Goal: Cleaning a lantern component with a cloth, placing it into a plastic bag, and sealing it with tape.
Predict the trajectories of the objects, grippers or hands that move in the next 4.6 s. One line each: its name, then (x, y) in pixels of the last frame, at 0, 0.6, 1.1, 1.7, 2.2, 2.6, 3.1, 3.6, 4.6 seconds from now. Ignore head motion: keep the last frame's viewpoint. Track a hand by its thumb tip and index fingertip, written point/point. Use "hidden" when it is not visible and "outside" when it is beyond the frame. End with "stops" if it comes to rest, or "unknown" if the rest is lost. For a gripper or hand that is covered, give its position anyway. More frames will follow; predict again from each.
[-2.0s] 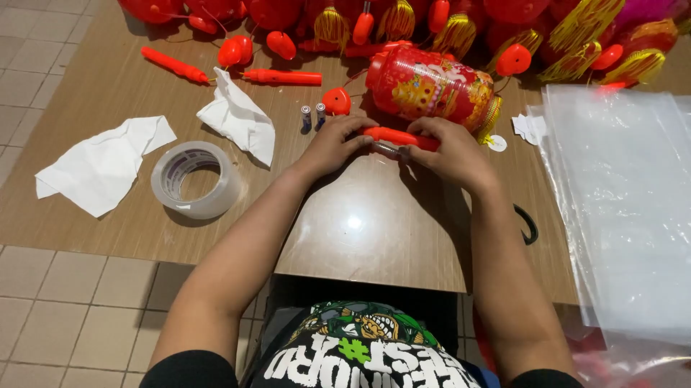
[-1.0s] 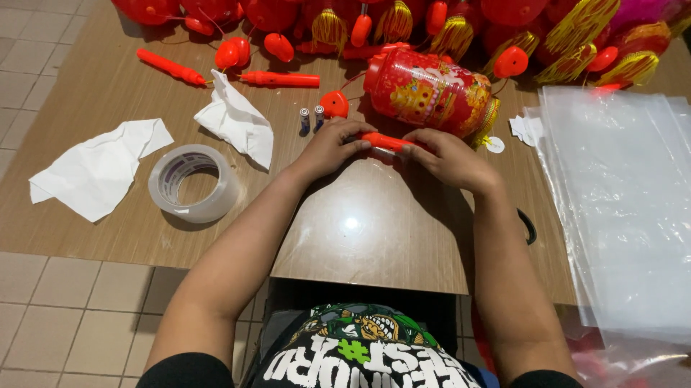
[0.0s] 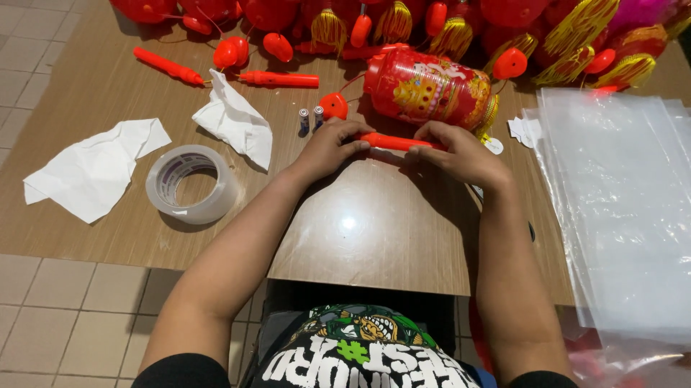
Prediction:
red decorated lantern: (429, 91) (429, 91) (429, 91) (429, 91) (429, 91) (429, 91) (429, 91) (429, 91) (440, 77)
red plastic lantern handle: (393, 142) (394, 141) (397, 138) (399, 140) (398, 139) (398, 140) (397, 142) (391, 144) (397, 102)
left hand: (371, 146)/(374, 133) (370, 144)/(370, 131) (369, 141)/(370, 128) (371, 141)/(373, 128) (369, 141)/(372, 128) (370, 140)/(373, 128) (370, 142)/(373, 129) (370, 142)/(374, 128) (330, 99)/(332, 87)
right hand: (410, 153)/(410, 147) (410, 148)/(405, 146) (412, 149)/(413, 138) (409, 154)/(412, 147) (408, 150)/(411, 140) (405, 156)/(410, 137) (404, 157)/(408, 139) (403, 146)/(407, 155) (405, 130)/(404, 132)

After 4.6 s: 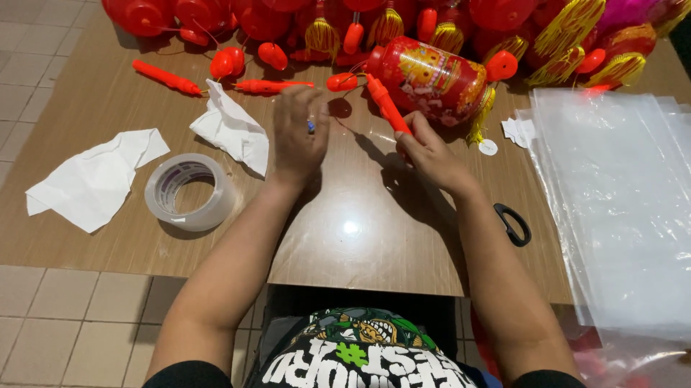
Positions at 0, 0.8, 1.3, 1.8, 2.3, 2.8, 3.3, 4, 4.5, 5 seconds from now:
red decorated lantern: (430, 81) (422, 86) (423, 97) (420, 98) (425, 102) (431, 99) (429, 99) (431, 99) (428, 91) (426, 92)
red plastic lantern handle: (389, 107) (440, 99) (401, 109) (361, 106) (358, 105) (375, 114) (377, 143) (378, 135) (368, 121) (377, 131)
crumpled white cloth: (233, 128) (273, 134) (385, 151) (383, 147) (377, 125) (357, 90) (372, 164) (357, 139) (322, 118) (335, 127)
left hand: (322, 105)/(323, 94) (259, 112)/(263, 105) (379, 150)/(398, 107) (377, 124)/(365, 109) (381, 133)/(374, 116) (366, 128)/(373, 107) (389, 150)/(365, 141) (357, 113)/(342, 141) (301, 90)/(318, 122) (325, 102)/(345, 121)
right hand: (397, 133)/(396, 136) (434, 98)/(446, 87) (390, 125)/(394, 112) (400, 130)/(414, 133) (373, 149)/(378, 126) (388, 147)/(389, 123) (383, 156)/(378, 149) (397, 145)/(387, 136) (411, 137)/(395, 128) (387, 154)/(387, 132)

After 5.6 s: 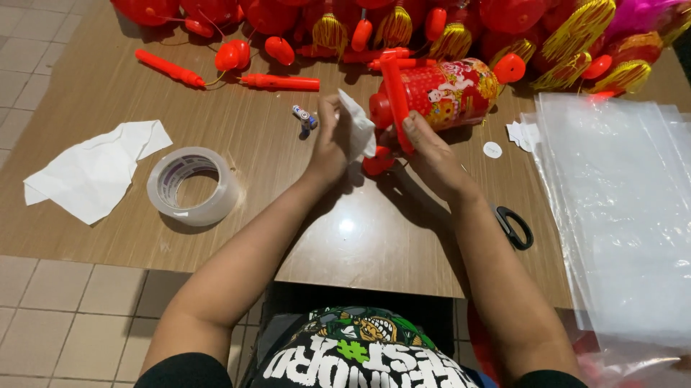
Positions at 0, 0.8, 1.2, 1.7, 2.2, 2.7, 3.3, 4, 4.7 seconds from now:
red decorated lantern: (441, 94) (441, 93) (431, 85) (431, 85) (432, 94) (442, 88) (447, 90) (448, 91) (394, 98)
red plastic lantern handle: (397, 103) (397, 118) (407, 112) (408, 112) (385, 126) (419, 107) (411, 109) (400, 121) (447, 120)
crumpled white cloth: (357, 129) (379, 162) (384, 161) (376, 148) (365, 135) (369, 123) (359, 144) (340, 119) (344, 99)
left hand: (358, 116)/(352, 105) (375, 171)/(382, 132) (377, 167)/(388, 133) (359, 153)/(378, 126) (362, 119)/(357, 121) (363, 118)/(384, 128) (385, 131)/(374, 154) (348, 104)/(340, 134) (333, 100)/(343, 96)
right hand: (407, 120)/(391, 132) (393, 155)/(403, 148) (387, 148)/(394, 140) (374, 156)/(385, 155) (356, 178)/(368, 150) (373, 151)/(399, 146) (369, 148)/(387, 145) (366, 171)/(378, 156) (428, 137)/(429, 130)

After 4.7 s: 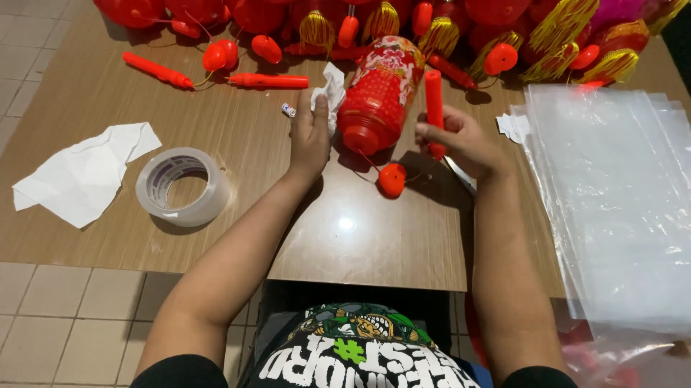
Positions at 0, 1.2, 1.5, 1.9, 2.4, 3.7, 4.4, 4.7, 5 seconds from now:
red decorated lantern: (380, 93) (379, 79) (401, 60) (391, 61) (384, 73) (395, 80) (405, 85) (427, 78) (416, 82)
red plastic lantern handle: (434, 113) (408, 142) (401, 145) hidden hidden hidden hidden hidden hidden
crumpled white cloth: (330, 95) (393, 117) (346, 94) (327, 76) (326, 88) hidden (367, 143) (368, 144) (348, 134)
left hand: (319, 97)/(330, 93) (384, 146)/(396, 110) (349, 116)/(336, 73) (320, 102)/(359, 94) (312, 91)/(348, 99) (331, 102)/(364, 112) (386, 160)/(367, 132) (374, 155)/(355, 143) (350, 141)/(332, 129)
right hand: (416, 131)/(418, 124) (401, 101)/(391, 105) (383, 113)/(383, 98) (376, 121)/(378, 94) (382, 158)/(392, 101) (400, 145)/(409, 87) (454, 80)/(399, 75) (473, 74)/(414, 72) (462, 71)/(409, 75)

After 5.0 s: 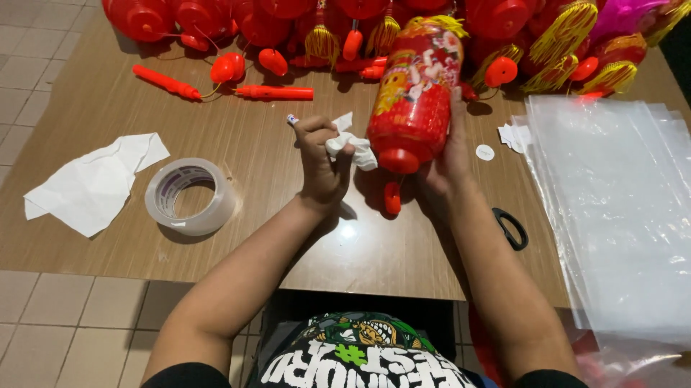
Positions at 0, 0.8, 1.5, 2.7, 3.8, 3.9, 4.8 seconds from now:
red decorated lantern: (417, 95) (386, 130) (388, 165) (377, 131) (384, 136) (383, 138) (375, 136)
crumpled white cloth: (351, 144) (346, 119) (365, 102) (413, 150) (405, 110) (399, 96) (412, 151)
left hand: (353, 152)/(335, 140) (360, 143)/(350, 133) (362, 133)/(369, 104) (412, 195)/(422, 151) (397, 127)/(409, 117) (395, 109)/(402, 101) (401, 175)/(419, 159)
right hand: (462, 85)/(410, 87) (408, 115)/(383, 121) (383, 133)/(393, 142) (386, 197)/(418, 135) (378, 199)/(417, 135) (372, 200)/(410, 136) (374, 204)/(419, 150)

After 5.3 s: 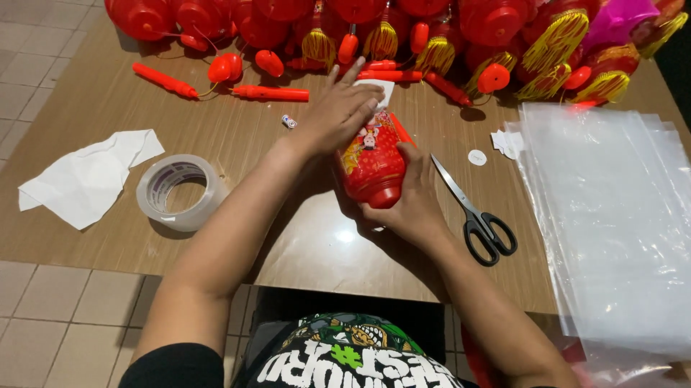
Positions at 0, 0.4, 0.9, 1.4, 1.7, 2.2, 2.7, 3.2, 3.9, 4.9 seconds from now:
crumpled white cloth: (376, 93) (393, 144) (367, 86) (404, 153) (387, 111) (365, 85) (400, 123) (369, 86) (369, 89) (380, 107)
left hand: (375, 101)/(385, 102) (388, 169)/(404, 151) (368, 100)/(373, 89) (401, 187)/(414, 154) (388, 134)/(399, 118) (365, 105)/(374, 92) (398, 148)/(409, 128) (367, 100)/(379, 90) (368, 96)/(377, 96) (376, 130)/(392, 111)
right hand: (361, 209)/(397, 142) (367, 210)/(403, 146) (359, 202)/(406, 142) (372, 199)/(419, 140) (366, 205)/(406, 143) (366, 192)/(416, 141) (367, 203)/(412, 142) (374, 190)/(411, 140) (364, 204)/(397, 142) (366, 206)/(407, 144)

